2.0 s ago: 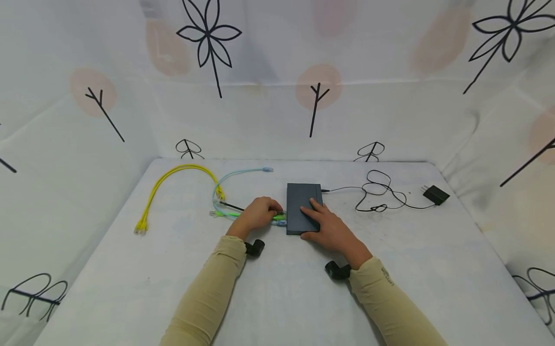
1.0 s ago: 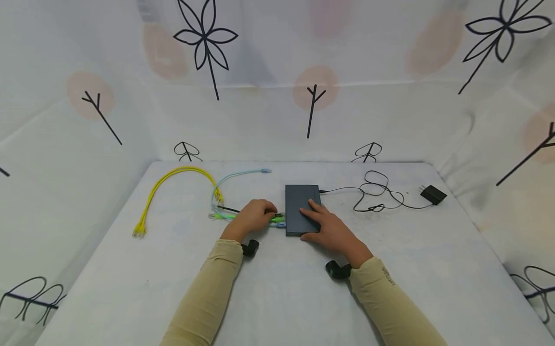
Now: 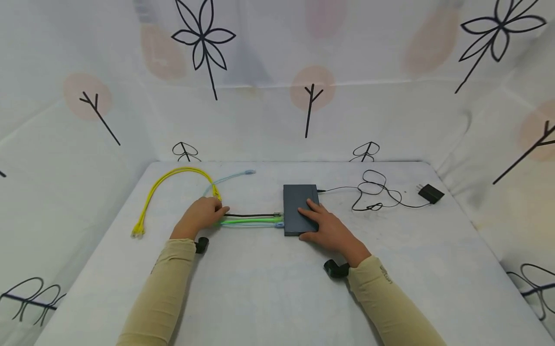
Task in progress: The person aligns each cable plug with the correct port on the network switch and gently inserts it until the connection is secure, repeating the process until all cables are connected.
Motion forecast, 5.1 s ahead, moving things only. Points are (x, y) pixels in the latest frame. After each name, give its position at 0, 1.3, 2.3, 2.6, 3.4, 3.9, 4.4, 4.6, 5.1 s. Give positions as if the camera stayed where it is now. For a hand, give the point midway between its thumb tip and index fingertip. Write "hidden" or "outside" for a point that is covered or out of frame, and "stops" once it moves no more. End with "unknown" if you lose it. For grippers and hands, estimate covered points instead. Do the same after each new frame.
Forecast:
yellow ethernet cable: (168, 176) (168, 176) (170, 176) (169, 178) (170, 188) (174, 191) (182, 194) stops
left hand: (229, 215) (221, 196) (229, 199) (231, 200) (245, 192) (252, 188) (262, 194) (265, 197) (268, 205)

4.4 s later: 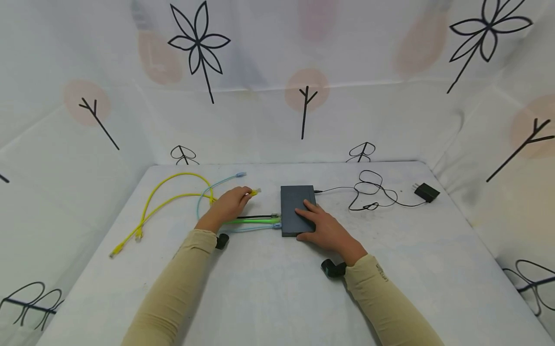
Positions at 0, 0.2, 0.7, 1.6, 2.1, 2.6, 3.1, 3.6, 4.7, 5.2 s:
yellow ethernet cable: (179, 196) (181, 196) (183, 196) (183, 199) (186, 201) (187, 202) stops
left hand: (259, 195) (262, 198) (266, 206) (272, 210) (276, 210) (279, 211) stops

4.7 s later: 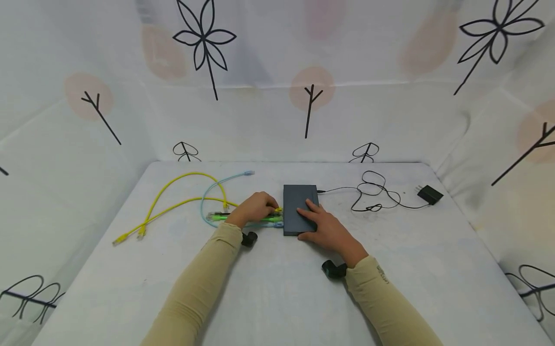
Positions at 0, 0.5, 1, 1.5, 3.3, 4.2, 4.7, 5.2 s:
yellow ethernet cable: (175, 179) (175, 179) (175, 179) (175, 179) (174, 181) (177, 188) (176, 196) (178, 200)
left hand: (285, 210) (285, 210) (277, 210) (264, 208) (240, 208) (254, 199) (259, 200) (261, 196)

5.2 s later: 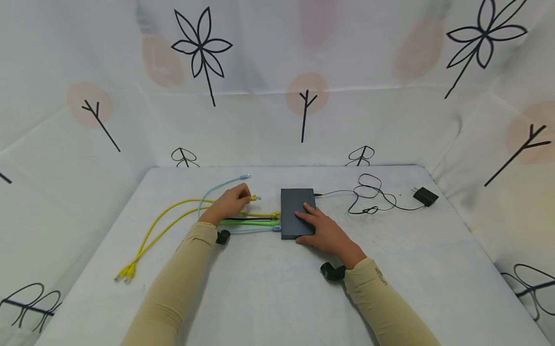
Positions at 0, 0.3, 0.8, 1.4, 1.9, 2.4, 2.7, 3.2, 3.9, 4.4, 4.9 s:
yellow ethernet cable: (176, 204) (177, 203) (179, 204) (183, 206) (185, 207) (187, 208) stops
left hand: (258, 200) (262, 199) (266, 202) (272, 206) (274, 210) (278, 210) stops

